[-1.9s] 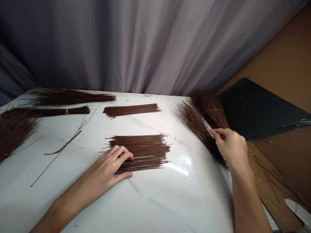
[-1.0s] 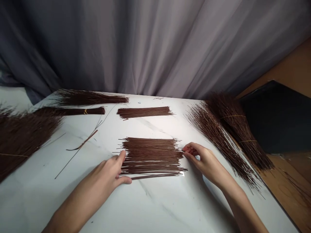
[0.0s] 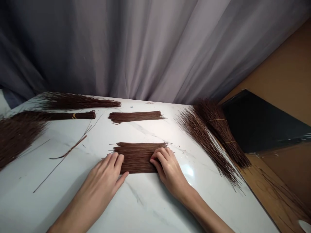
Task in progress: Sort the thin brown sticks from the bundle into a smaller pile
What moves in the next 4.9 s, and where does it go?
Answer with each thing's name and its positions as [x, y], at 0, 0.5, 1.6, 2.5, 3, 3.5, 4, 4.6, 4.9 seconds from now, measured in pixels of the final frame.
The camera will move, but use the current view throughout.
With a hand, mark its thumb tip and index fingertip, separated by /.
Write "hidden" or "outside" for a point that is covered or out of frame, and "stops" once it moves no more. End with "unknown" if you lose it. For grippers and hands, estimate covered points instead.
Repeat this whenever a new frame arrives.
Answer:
thin brown stick: hidden hidden hidden hidden hidden [126, 142] [123, 146] [122, 147] [119, 146]
thin brown stick: hidden hidden hidden hidden hidden [132, 142] [135, 148] [134, 150] [131, 148]
left hand: [125, 167]/[124, 161] [141, 169]/[140, 158] [135, 175]/[146, 163] [137, 172]/[148, 170] [120, 160]/[135, 157] [126, 151]/[130, 155] [130, 153]/[130, 160] [131, 154]/[130, 160] [127, 151]/[126, 159]

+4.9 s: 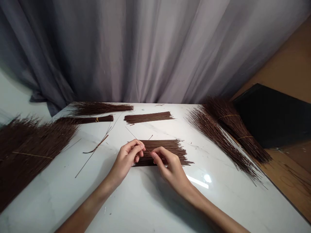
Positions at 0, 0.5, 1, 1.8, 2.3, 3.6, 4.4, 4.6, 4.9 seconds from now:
thin brown stick: [138, 140] [147, 144] [147, 147] [144, 145] [142, 143] hidden hidden hidden hidden
left hand: [145, 144]/[144, 152] [155, 159]/[152, 167] [156, 159]/[153, 169] [158, 166]/[154, 177] [146, 152]/[145, 162] [155, 158]/[151, 164] [155, 156]/[154, 156] stops
right hand: [153, 154]/[153, 160] [158, 151]/[160, 158] [160, 157]/[161, 164] [164, 158]/[163, 164] [162, 155]/[162, 160] [166, 150]/[159, 149] [170, 149]/[164, 149] stops

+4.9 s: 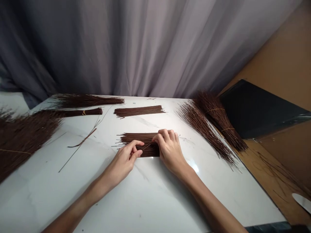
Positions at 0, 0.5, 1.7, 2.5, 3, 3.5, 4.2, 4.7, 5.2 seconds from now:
thin brown stick: hidden [142, 165] [213, 126] hidden hidden hidden hidden hidden hidden
thin brown stick: hidden hidden hidden hidden hidden hidden [135, 132] [132, 133] [126, 131]
left hand: [142, 150]/[145, 147] [140, 142]/[140, 146] [136, 147]/[138, 150] [127, 137]/[132, 136] [128, 138]/[130, 144] [129, 137]/[129, 145] [133, 137]/[134, 141] [133, 135]/[134, 138] [132, 134]/[132, 141]
right hand: [160, 142]/[154, 141] [153, 146]/[153, 147] [213, 125]/[212, 125] [149, 112]/[148, 111] [150, 111]/[146, 112] [159, 108]/[153, 110] [152, 146]/[150, 149] [150, 149]/[148, 154] [149, 150]/[146, 154]

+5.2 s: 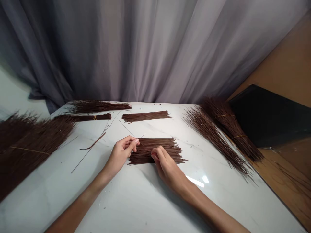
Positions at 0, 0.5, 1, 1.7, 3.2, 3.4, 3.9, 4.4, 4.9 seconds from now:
thin brown stick: [134, 136] [132, 136] [137, 140] [144, 145] [141, 144] [141, 146] [141, 153] [141, 160] [186, 141]
left hand: [140, 139]/[139, 145] [139, 139]/[139, 147] [146, 151]/[143, 159] [153, 161]/[149, 173] [150, 155]/[147, 163] [151, 158]/[147, 165] [150, 155]/[147, 162] [148, 151]/[146, 155] [146, 148]/[146, 149]
right hand: [156, 156]/[153, 160] [154, 156]/[151, 158] [160, 156]/[157, 161] [162, 159]/[160, 164] [169, 150]/[166, 153] [164, 151]/[153, 144] [164, 149]/[159, 151] [172, 146]/[167, 146] [168, 144]/[167, 152]

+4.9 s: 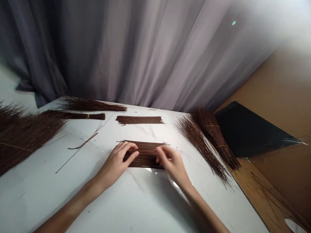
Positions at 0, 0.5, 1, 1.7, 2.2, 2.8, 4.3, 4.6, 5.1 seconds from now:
thin brown stick: [175, 146] [203, 136] [202, 136] hidden hidden hidden hidden hidden hidden
thin brown stick: hidden hidden hidden hidden hidden hidden [126, 138] [130, 139] [137, 141]
left hand: [137, 151]/[137, 151] [135, 155]/[137, 159] [134, 153]/[137, 157] [131, 146]/[133, 151] [133, 148]/[133, 155] [131, 146]/[135, 148] [134, 144]/[132, 152] [140, 158]/[136, 165] [141, 159]/[136, 166]
right hand: [159, 148]/[157, 156] [207, 140]/[206, 140] [206, 139]/[204, 139] [149, 120]/[147, 119] [150, 119]/[147, 120] [163, 114]/[161, 115] [144, 159]/[144, 163] [145, 152]/[146, 158] [146, 152]/[146, 158]

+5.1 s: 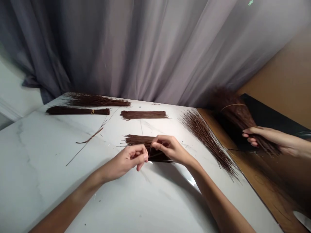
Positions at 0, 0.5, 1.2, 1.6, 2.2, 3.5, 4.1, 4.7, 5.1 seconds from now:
thin brown stick: [143, 135] [139, 135] [136, 138] [135, 137] [134, 136] [154, 137] [154, 130] [192, 128] [208, 127]
left hand: [147, 152]/[143, 160] [147, 149]/[142, 158] [146, 146]/[142, 153] [146, 148]/[141, 155] [147, 151]/[143, 157] [145, 147]/[144, 153] [142, 143]/[143, 144] [141, 149]/[143, 151] [141, 149]/[142, 150]
right hand: [152, 146]/[152, 151] [154, 146]/[153, 151] [162, 148]/[160, 152] [166, 145]/[164, 148] [168, 143]/[163, 141] [173, 134]/[165, 150] [144, 151]/[141, 149] [190, 127]/[188, 133] [213, 132]/[212, 135]

